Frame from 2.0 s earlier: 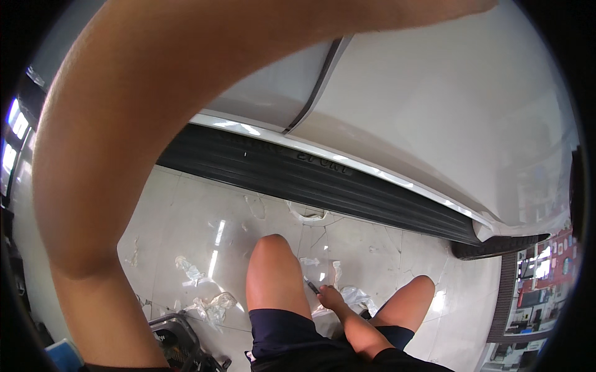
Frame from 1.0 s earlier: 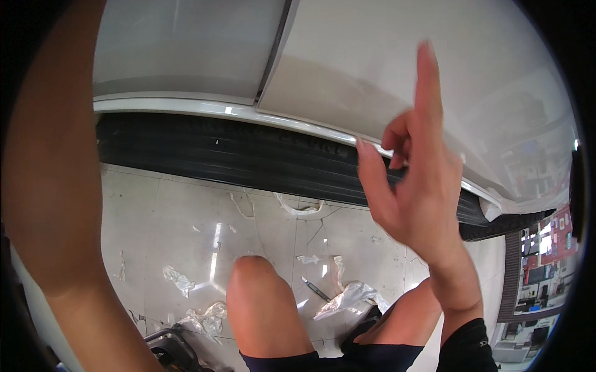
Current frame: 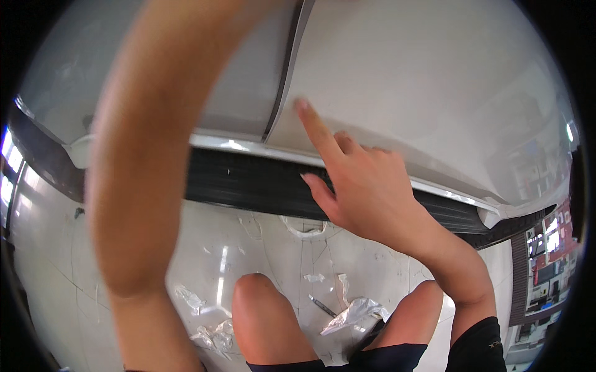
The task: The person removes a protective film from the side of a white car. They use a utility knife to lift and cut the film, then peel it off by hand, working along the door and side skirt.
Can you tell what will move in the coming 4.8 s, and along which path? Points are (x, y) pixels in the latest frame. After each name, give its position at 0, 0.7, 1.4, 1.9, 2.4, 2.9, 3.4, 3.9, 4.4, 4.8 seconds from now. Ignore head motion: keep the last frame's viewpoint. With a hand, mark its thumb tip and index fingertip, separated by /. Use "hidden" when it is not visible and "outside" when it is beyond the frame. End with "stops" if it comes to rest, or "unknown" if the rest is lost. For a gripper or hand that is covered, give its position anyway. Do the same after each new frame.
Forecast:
white protective film sheet: (410, 93) (466, 94) (464, 131) (512, 115) (512, 106) (497, 82) (484, 91) (480, 73) (477, 89) (486, 103)
left hand: outside outside outside (442, 44)/(407, 39) (426, 37)/(394, 39) (432, 101)/(415, 95) (430, 159)/(414, 152) (425, 192)/(409, 191) outside/(381, 22) (374, 13)/(390, 41)
right hand: (320, 175)/(313, 110) outside outside (435, 20)/(439, 9) outside (404, 3)/(395, 38) (423, 48)/(401, 75) (448, 84)/(411, 100) (441, 65)/(415, 99) (441, 69)/(431, 106)

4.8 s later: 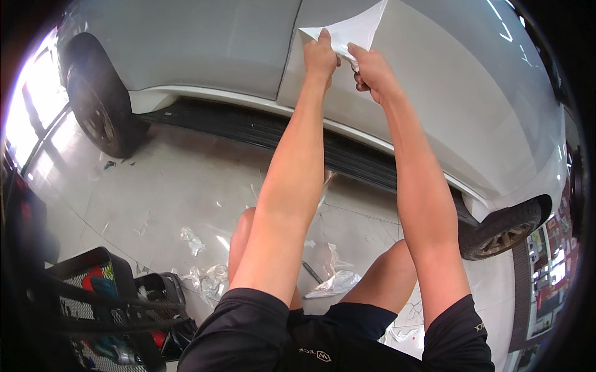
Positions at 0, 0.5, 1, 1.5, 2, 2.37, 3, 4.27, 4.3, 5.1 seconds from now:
white protective film sheet: (396, 60) (399, 63) (394, 57) (390, 79) (388, 87) (348, 79) (346, 77) (364, 58) (366, 57) (355, 61)
left hand: (325, 29)/(337, 41) (332, 43)/(347, 56) (332, 47)/(350, 52) (352, 54)/(366, 77) (371, 71)/(381, 87) (332, 60)/(347, 75) (312, 51)/(336, 72) (319, 76)/(345, 85) (320, 76)/(345, 85) (327, 95)/(342, 112)
right hand: (349, 44)/(350, 61) (357, 54)/(364, 70) (312, 47)/(328, 42) (340, 46)/(345, 45) (316, 66)/(339, 58) (338, 62)/(351, 61) (349, 66)/(352, 61) (322, 64)/(329, 79) (322, 64)/(330, 82) (328, 80)/(327, 87)

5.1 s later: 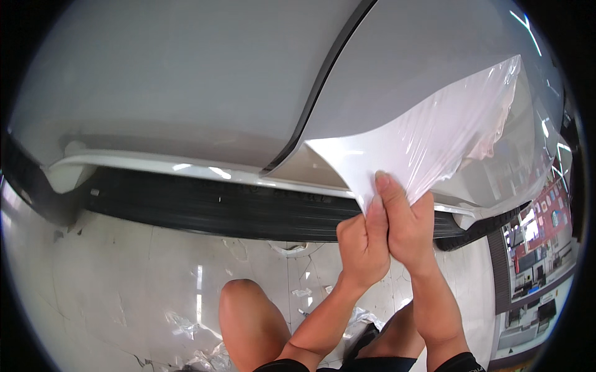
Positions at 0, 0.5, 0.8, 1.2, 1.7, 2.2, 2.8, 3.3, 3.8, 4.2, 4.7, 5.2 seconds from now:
metal utility knife: hidden hidden (317, 317) (317, 317) (317, 317) (317, 317) (326, 308) (352, 280) (294, 220) (294, 212) (305, 202) (299, 196)
white protective film sheet: (428, 139) (439, 140) (430, 127) (383, 137) (375, 157) (381, 223) (385, 201) (381, 173) (379, 166) (372, 167) (371, 166) (364, 165)
left hand: (376, 202)/(388, 220) (374, 209)/(378, 233) (334, 211)/(335, 191) (354, 129)/(349, 123) (347, 100)/(325, 78) (303, 227)/(293, 208) (321, 200)/(316, 184) (344, 90)/(324, 67) (366, 106)/(339, 75) (369, 111)/(336, 77) (369, 110)/(337, 77) (363, 112)/(329, 82)
right hand: (383, 178)/(372, 179) (388, 173)/(379, 172) (376, 172)/(359, 177) (414, 148)/(367, 173) (322, 296)/(326, 294) (322, 283)/(319, 280) (308, 319)/(305, 315) (309, 244)/(287, 257) (289, 173)/(263, 193) (292, 169)/(264, 190) (292, 167)/(271, 187) (292, 168)/(274, 187)

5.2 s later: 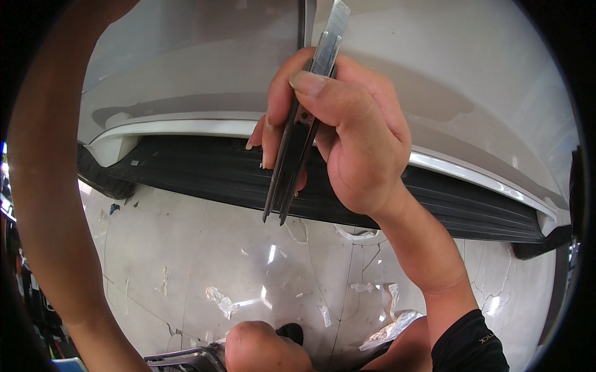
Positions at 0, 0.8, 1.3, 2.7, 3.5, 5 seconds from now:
metal utility knife: (303, 116) (311, 120) (312, 121) (175, 80) hidden (337, 313)
white protective film sheet: (442, 79) (442, 75) (441, 74) (465, 81) (478, 86) (483, 117)
left hand: outside outside outside outside outside (319, 13)/outside
right hand: (301, 78)/(278, 118) (313, 81)/(284, 122) (315, 79)/(285, 125) outside/(176, 68) (311, 287)/(311, 284) outside

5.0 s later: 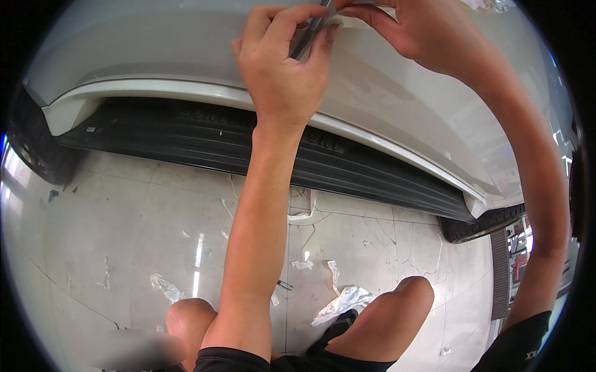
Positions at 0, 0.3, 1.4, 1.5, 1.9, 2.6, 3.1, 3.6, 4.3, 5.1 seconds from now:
white protective film sheet: (410, 88) (407, 90) (407, 79) (409, 82) (459, 37) (465, 86) (460, 103) (475, 48) (476, 45) (447, 74)
left hand: (324, 19)/(318, 7) (328, 23)/(325, 16) (324, 17)/(317, 17) (317, 19)/(313, 17) (391, 37)/(409, 67) (398, 41)/(415, 53) (414, 65)/(431, 75) (438, 93)/(451, 105) (471, 122)/(478, 129) (373, 91)/(380, 107)
right hand: (351, 10)/(349, 7) (359, 13)/(363, 10) (406, 48)/(416, 48) (420, 62)/(420, 56) (426, 88)/(423, 75) outside/(461, 9) (485, 16)/(472, 24) (494, 37)/(480, 52) (488, 45)/(478, 59) (495, 53)/(484, 77)

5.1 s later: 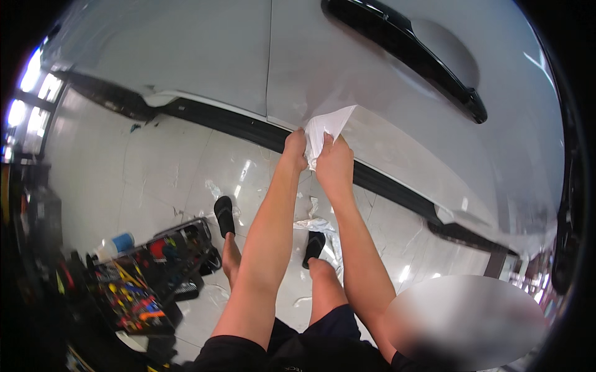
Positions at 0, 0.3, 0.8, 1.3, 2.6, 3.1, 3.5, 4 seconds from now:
white protective film sheet: (340, 126) (346, 137) (346, 138) (341, 144) (352, 148) (360, 146) (363, 145) (355, 144)
left hand: (302, 128)/(313, 131) (312, 133)/(314, 143) (315, 147)/(319, 154) (310, 151)/(312, 157) (322, 153)/(323, 160) (323, 153)/(319, 151) (322, 154)/(313, 154) (310, 154)/(301, 154)
right hand: (327, 134)/(325, 142) (329, 133)/(328, 147) (337, 134)/(337, 155) (330, 139)/(329, 152) (326, 140)/(326, 147) (322, 142)/(328, 145) (324, 140)/(322, 146) (312, 140)/(312, 146)

